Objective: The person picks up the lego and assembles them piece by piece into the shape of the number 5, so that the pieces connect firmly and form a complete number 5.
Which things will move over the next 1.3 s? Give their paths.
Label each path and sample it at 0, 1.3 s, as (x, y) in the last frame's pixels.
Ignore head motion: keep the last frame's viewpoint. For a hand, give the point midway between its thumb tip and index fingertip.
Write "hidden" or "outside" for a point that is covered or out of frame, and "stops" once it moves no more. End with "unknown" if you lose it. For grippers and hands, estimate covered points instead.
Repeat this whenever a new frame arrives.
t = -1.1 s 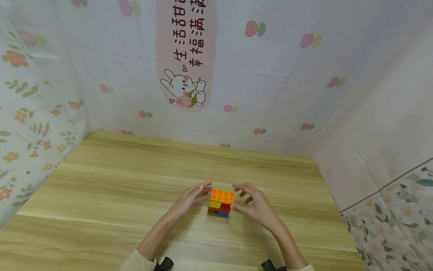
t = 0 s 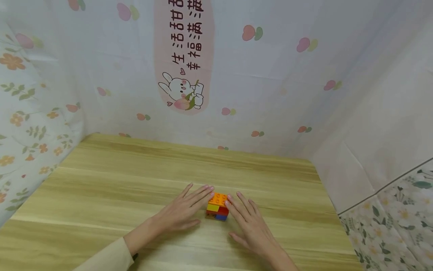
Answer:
left hand: (208, 211) (213, 201)
right hand: (230, 220) (230, 203)

